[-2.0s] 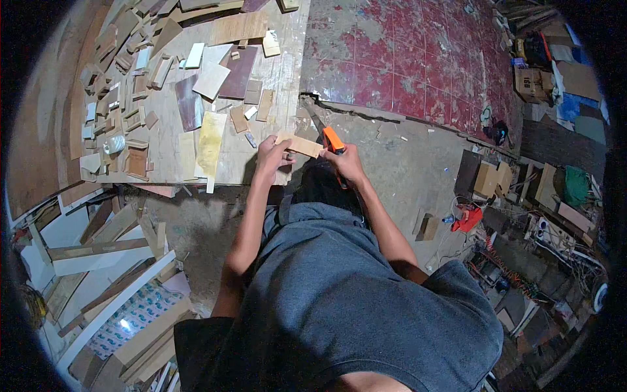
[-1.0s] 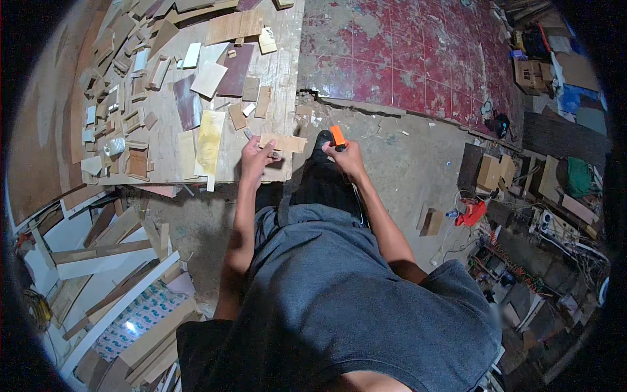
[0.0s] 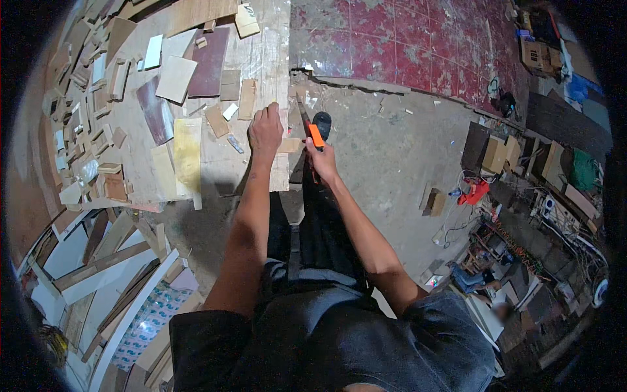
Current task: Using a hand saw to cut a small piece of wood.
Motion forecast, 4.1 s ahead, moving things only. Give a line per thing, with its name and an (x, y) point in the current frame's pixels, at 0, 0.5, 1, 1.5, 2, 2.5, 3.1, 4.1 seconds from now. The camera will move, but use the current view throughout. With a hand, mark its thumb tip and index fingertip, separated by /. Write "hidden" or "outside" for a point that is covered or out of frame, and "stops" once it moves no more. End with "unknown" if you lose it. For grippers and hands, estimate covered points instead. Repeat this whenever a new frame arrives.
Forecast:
hand saw with orange handle: (312, 129) (308, 133) (313, 149) (311, 153) (308, 148) (305, 138) (321, 143) (308, 158)
left hand: (277, 111)/(275, 106) (271, 107)/(270, 100) (265, 117)/(267, 104) (261, 118)/(263, 106) (270, 112)/(267, 105) stops
right hand: (306, 138)/(305, 149) (300, 143)/(304, 153) (313, 172)/(313, 186) (312, 181)/(314, 195) (308, 175)/(312, 193) (310, 150)/(310, 173) (323, 164)/(323, 184) (311, 180)/(309, 198)

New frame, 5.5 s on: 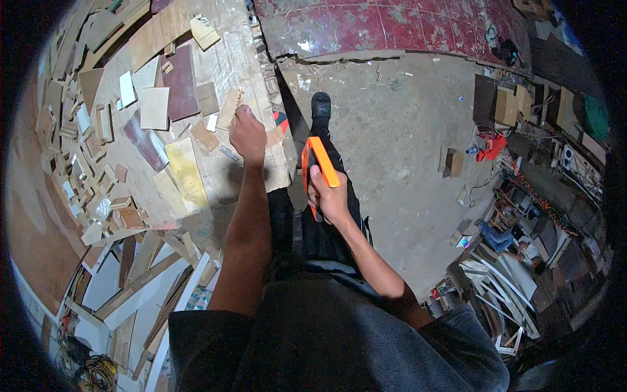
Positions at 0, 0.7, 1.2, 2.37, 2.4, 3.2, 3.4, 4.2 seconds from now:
hand saw with orange handle: (310, 142) (296, 134) (293, 132) (290, 130) (290, 125) (297, 141) (289, 136) (300, 122)
right hand: (313, 168)/(312, 186) (298, 159)/(301, 180) (291, 154)/(298, 174) (298, 145)/(303, 171) (296, 144)/(303, 169) (304, 162)/(310, 182) (295, 162)/(298, 181) (286, 135)/(292, 132)

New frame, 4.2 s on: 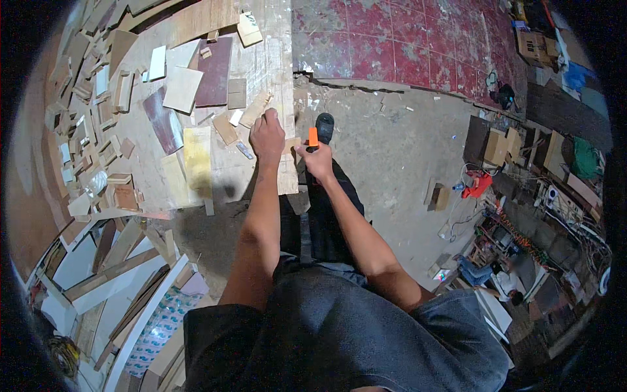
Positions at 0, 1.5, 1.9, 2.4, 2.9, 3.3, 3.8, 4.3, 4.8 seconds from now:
hand saw with orange handle: (312, 135) (331, 144) (327, 142) (317, 145) (314, 145) (307, 135) stops
small flat rectangular wood piece: (289, 145) (287, 129) stops
left hand: (276, 114)/(273, 113) (285, 117)/(285, 109) (289, 119)/(293, 109) (292, 121)/(299, 112) (290, 124)/(298, 113) (286, 122)/(290, 107) stops
right hand: (298, 146)/(303, 144) (332, 158)/(331, 171) (327, 167)/(328, 181) (323, 167)/(316, 182) (316, 167)/(314, 185) (306, 150)/(310, 173) (309, 150)/(311, 173) (305, 150)/(308, 175) (306, 152)/(306, 176)

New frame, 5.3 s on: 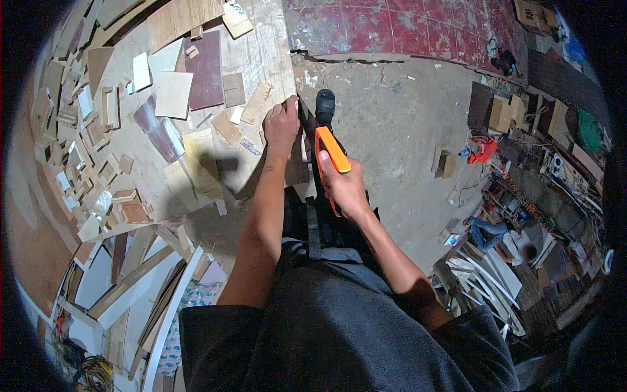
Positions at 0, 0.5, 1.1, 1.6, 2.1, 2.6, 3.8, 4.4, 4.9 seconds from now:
hand saw with orange handle: (319, 133) (323, 137) (315, 127) (334, 129) (314, 122) (314, 139) (312, 132) (315, 122) (301, 129)
small flat rectangular wood piece: (298, 120) (297, 113) (295, 112) (295, 111) (295, 107) (292, 103) (294, 105) (296, 110) (287, 108)
right hand: (322, 153)/(324, 174) (328, 155)/(329, 178) (313, 140)/(316, 160) (339, 150)/(338, 169) (315, 140)/(319, 163) (316, 154)/(320, 174) (310, 156)/(316, 176) (310, 141)/(313, 159) (288, 155)/(296, 168)

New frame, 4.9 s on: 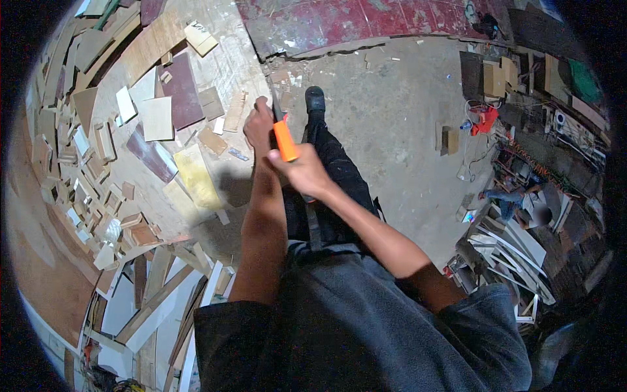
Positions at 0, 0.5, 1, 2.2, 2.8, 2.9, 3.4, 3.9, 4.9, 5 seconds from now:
hand saw with orange handle: (280, 125) (334, 133) (300, 132) (295, 131) (332, 122) (337, 115) (331, 77) (288, 61) (244, 70) (241, 79)
small flat rectangular wood piece: (270, 110) (276, 111) (276, 109) (280, 106) (284, 116) (284, 120) (291, 160) (274, 237) (228, 320) (232, 321)
left hand: (272, 107)/(264, 102) (267, 105)/(266, 99) (267, 104)/(265, 99) (273, 103)/(270, 98) (287, 114)/(279, 105) (293, 128)/(283, 112) (271, 152)/(266, 138) (243, 238)/(237, 215) (223, 331)/(197, 287) (229, 332)/(207, 291)
right hand: (271, 153)/(283, 165) (320, 162)/(336, 169) (294, 163)/(311, 175) (294, 150)/(302, 162) (327, 134)/(335, 147) (333, 127)/(340, 139) (331, 99)/(342, 105) (308, 120)/(312, 113) (277, 135)/(268, 118) (263, 141)/(259, 127)

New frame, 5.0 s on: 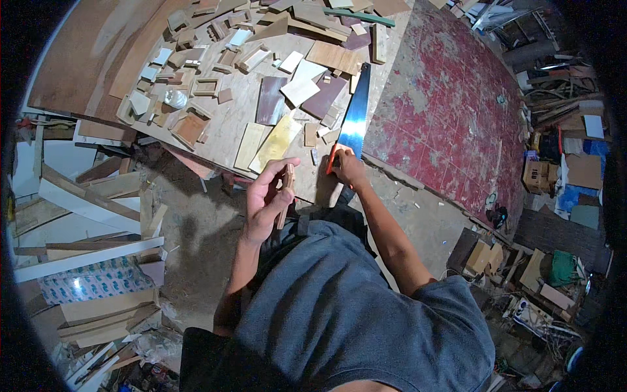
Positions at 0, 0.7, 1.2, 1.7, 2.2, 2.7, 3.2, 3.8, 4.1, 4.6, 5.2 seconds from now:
small flat rectangular wood piece: (286, 194) (300, 179) (311, 175) (333, 179) (334, 180) (333, 189) (338, 192) (341, 201) (343, 208) (337, 210) (336, 210)
left hand: (292, 189)/(296, 160) (321, 189)/(309, 151) (327, 187)/(317, 147) (338, 191)/(347, 158) (335, 190)/(344, 158) (336, 197)/(344, 166) (342, 200)/(351, 170) (342, 210)/(359, 186) (346, 216)/(364, 189) (345, 214)/(355, 190) (340, 213)/(355, 193)
right hand: (333, 164)/(339, 155) (328, 179)/(322, 166) (351, 162)/(353, 164) (355, 178)/(354, 177) (352, 181)/(355, 173) (355, 189)/(365, 191) (361, 193)/(360, 187) (364, 207)/(369, 202) (367, 212)/(369, 209) (370, 192)/(375, 203) (367, 210)/(368, 209)

